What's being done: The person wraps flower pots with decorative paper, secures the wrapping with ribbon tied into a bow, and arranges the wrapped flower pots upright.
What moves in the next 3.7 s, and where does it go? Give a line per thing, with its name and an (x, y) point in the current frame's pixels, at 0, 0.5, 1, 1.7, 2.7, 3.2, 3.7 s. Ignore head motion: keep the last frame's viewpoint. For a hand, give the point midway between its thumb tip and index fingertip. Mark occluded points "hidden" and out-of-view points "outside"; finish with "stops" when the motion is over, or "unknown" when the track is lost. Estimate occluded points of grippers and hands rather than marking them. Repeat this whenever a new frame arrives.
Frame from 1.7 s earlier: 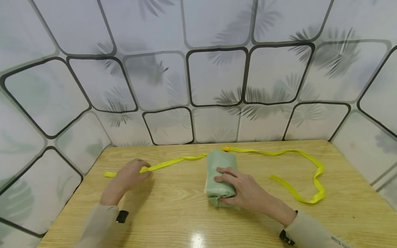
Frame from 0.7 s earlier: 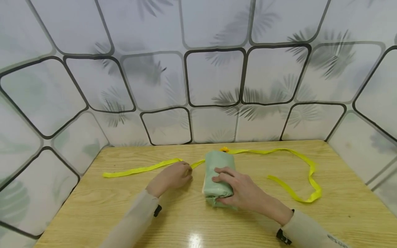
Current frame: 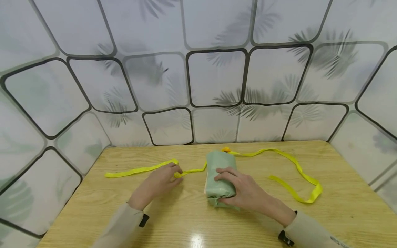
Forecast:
flower pot wrapped in green paper: (221, 175) (220, 175) (221, 175) (217, 148) (217, 155) (219, 170) (218, 172)
left hand: (186, 178) (212, 190) (215, 191) (212, 160) (214, 162) (216, 178) (216, 180)
right hand: (216, 190) (219, 189) (221, 185) (222, 155) (221, 161) (222, 177) (222, 182)

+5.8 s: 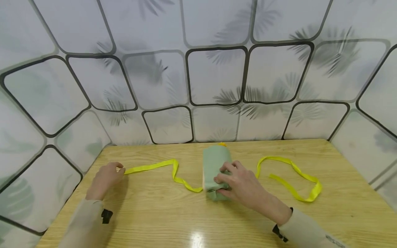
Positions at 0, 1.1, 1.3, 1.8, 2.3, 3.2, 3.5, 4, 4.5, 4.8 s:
yellow ribbon: hidden (197, 190) (197, 190) (199, 192) (200, 192) (198, 193) (198, 193) (214, 167) stops
right hand: (216, 188) (216, 187) (217, 187) (217, 187) (217, 188) (217, 187) (219, 189) (218, 188) (225, 184) (227, 179)

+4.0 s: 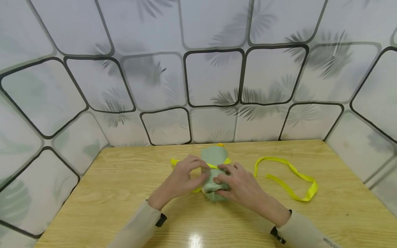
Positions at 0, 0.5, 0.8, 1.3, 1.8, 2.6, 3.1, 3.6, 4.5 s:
left hand: (211, 175) (214, 196) (218, 191) (225, 193) (226, 188) stops
right hand: (216, 188) (223, 185) (225, 179) (227, 181) (230, 178) (243, 173) (253, 175) (261, 176) (279, 168)

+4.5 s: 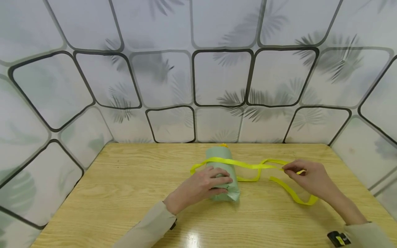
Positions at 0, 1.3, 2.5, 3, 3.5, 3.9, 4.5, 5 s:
right hand: (283, 171) (292, 151) (303, 154) (294, 166) (292, 195) (295, 206) (270, 175) (237, 162)

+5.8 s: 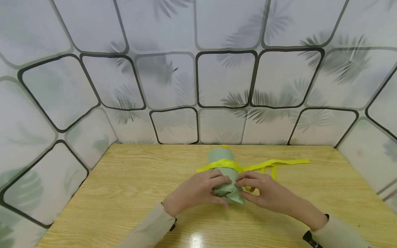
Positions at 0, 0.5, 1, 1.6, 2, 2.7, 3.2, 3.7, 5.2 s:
flower pot wrapped in green paper: (226, 173) (224, 175) (222, 175) (218, 174) (217, 174) (217, 174) (218, 174) (218, 174) (225, 175)
left hand: (228, 195) (218, 190) (215, 191) (209, 178) (208, 165) (204, 167) (186, 171) (169, 170) (146, 167)
right hand: (237, 190) (228, 194) (223, 191) (220, 191) (219, 191) (220, 191) (219, 191) (220, 191) (231, 192)

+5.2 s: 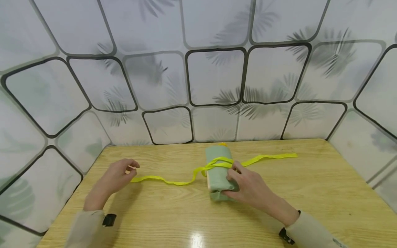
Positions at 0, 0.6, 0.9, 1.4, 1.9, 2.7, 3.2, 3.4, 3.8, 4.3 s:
left hand: (140, 168) (194, 168) (204, 173) (194, 178) (178, 178) (164, 179) (177, 172) (198, 169) (222, 185) (220, 163)
right hand: (226, 189) (225, 189) (225, 188) (225, 188) (225, 188) (227, 189) (227, 189) (227, 189) (228, 187) (229, 162)

